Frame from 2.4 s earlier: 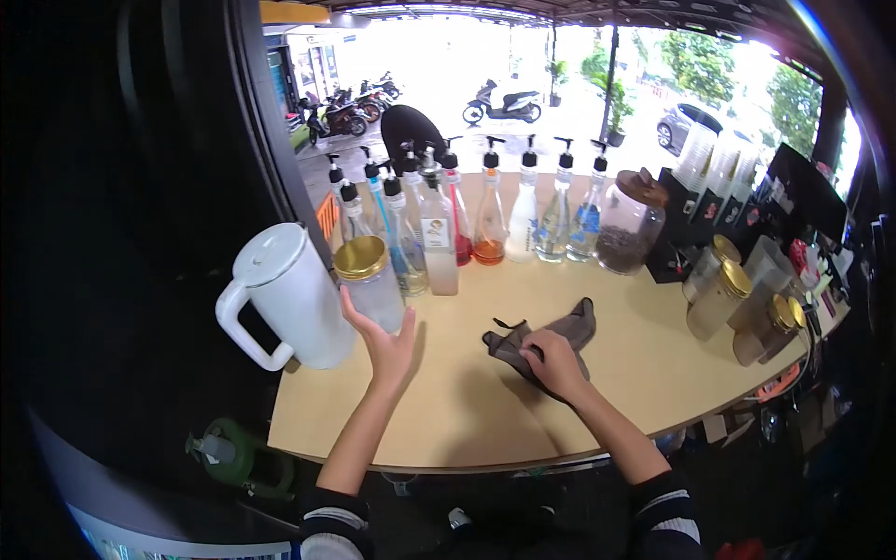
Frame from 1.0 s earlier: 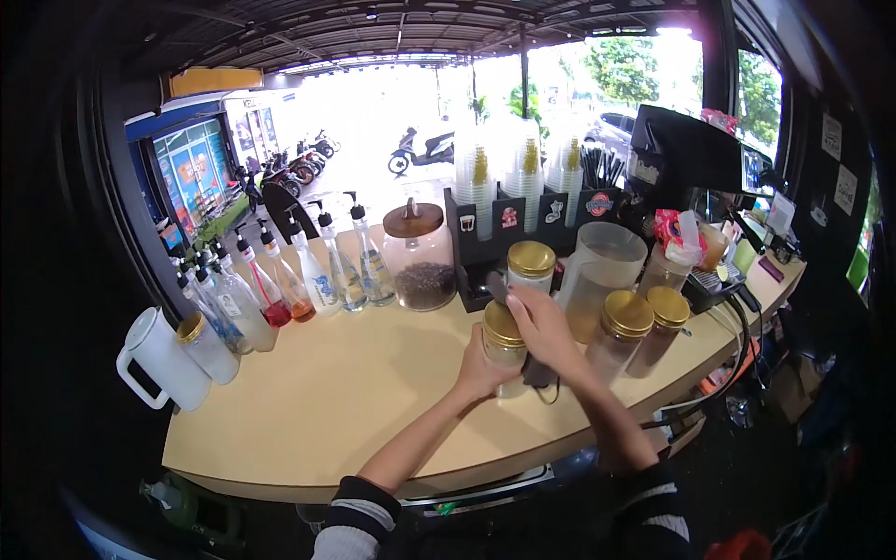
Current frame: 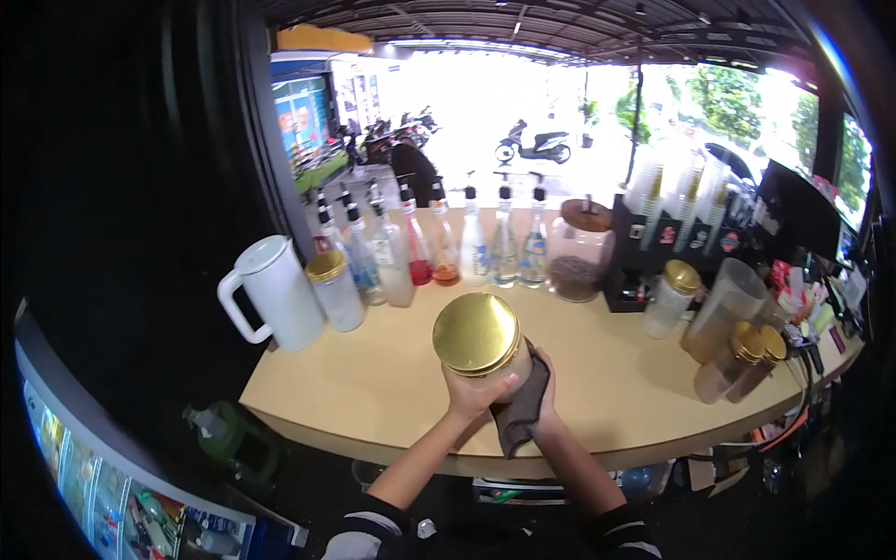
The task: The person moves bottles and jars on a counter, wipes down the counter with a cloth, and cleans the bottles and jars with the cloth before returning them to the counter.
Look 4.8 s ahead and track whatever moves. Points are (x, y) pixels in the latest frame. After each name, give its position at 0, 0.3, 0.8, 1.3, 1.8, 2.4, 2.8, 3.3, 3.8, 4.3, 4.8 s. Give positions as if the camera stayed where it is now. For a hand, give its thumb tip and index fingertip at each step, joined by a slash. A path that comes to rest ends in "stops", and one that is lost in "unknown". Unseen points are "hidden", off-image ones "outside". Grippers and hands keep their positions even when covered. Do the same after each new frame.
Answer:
dark gray cloth: (521, 405) (466, 416) (464, 388) (471, 381) (525, 366) (673, 399) (764, 424) (725, 373) (610, 362) (491, 393) (436, 361)
gold-lidded jar of cream powder: (483, 350) (417, 332) (377, 295) stops
gold-lidded jar of brown powder: (729, 363) (729, 363) (729, 363) (729, 363) (729, 363) (729, 363) (730, 359) (676, 356) (584, 348) (449, 329) (312, 319)
left hand: (515, 378)/(476, 331) (439, 347)/(399, 316) (393, 301)/(350, 281) (380, 301)/(359, 268) (502, 347)/(498, 338) (708, 337)/(712, 340) (742, 379)/(726, 332) (718, 404)/(727, 350) (624, 382)/(610, 326) (482, 358)/(442, 310) (329, 325)/(284, 302)
right hand: (540, 350)/(509, 347) (467, 369)/(445, 381) (487, 348)/(471, 351) (495, 342)/(479, 344) (549, 343)/(543, 332) (687, 387)/(673, 376) (750, 423)/(760, 408) (719, 379)/(730, 339) (621, 329)/(611, 316) (497, 338)/(472, 330) (451, 321)/(429, 320)

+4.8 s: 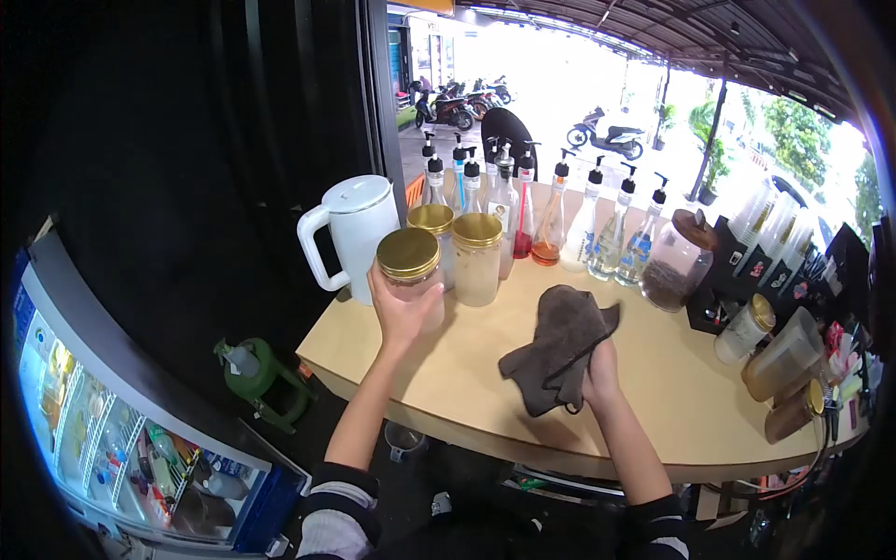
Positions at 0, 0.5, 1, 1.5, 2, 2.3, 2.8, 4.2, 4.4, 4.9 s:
dark gray cloth: (560, 350) (556, 345) (586, 344) (747, 430) (785, 409) (765, 376) (691, 368) (610, 384) stops
gold-lidded jar of white powder: (743, 329) (743, 329) (743, 329) (743, 329) (746, 330) hidden hidden (488, 303) (495, 303) (504, 295)
left hand: (439, 288)/(387, 253) (438, 282)/(392, 250) (546, 328)/(538, 283) (747, 375)/(747, 354) (759, 344)/(748, 305) (749, 402)/(759, 356) (692, 387)/(687, 332) (507, 309)/(449, 277) (498, 303)/(473, 273) (496, 298)/(483, 273)
right hand: (586, 311)/(559, 306) (583, 312)/(563, 305) (617, 324)/(598, 307) (765, 425)/(757, 411) (794, 417)/(787, 403) (752, 382)/(761, 358) (696, 350)/(700, 317) (615, 346)/(608, 352) (614, 348)/(606, 353) (627, 348)/(612, 345)

